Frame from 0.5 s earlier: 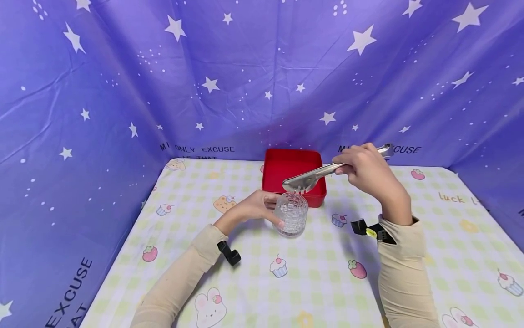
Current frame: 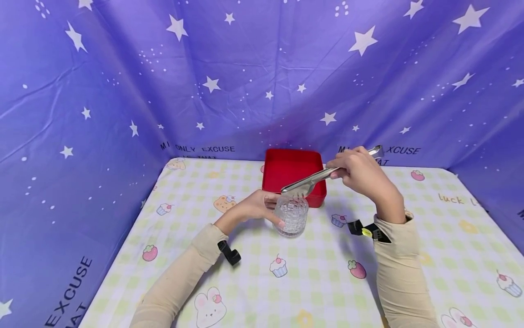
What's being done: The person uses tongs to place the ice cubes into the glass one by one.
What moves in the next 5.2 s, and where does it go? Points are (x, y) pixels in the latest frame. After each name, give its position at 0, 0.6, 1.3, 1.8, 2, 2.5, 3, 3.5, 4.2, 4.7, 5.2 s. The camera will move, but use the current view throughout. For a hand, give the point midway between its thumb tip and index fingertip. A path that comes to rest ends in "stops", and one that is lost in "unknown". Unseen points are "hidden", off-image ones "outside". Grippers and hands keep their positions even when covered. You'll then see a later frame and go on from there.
metal serving tongs: (331, 170) (327, 173) (327, 172) (327, 171) (326, 169) (337, 138) (366, 122) (363, 156) (347, 177) (343, 183) (342, 188)
right hand: (337, 171) (333, 174) (333, 174) (333, 173) (332, 169) (346, 139) (378, 132) (371, 159) (357, 182) (351, 186) (349, 190)

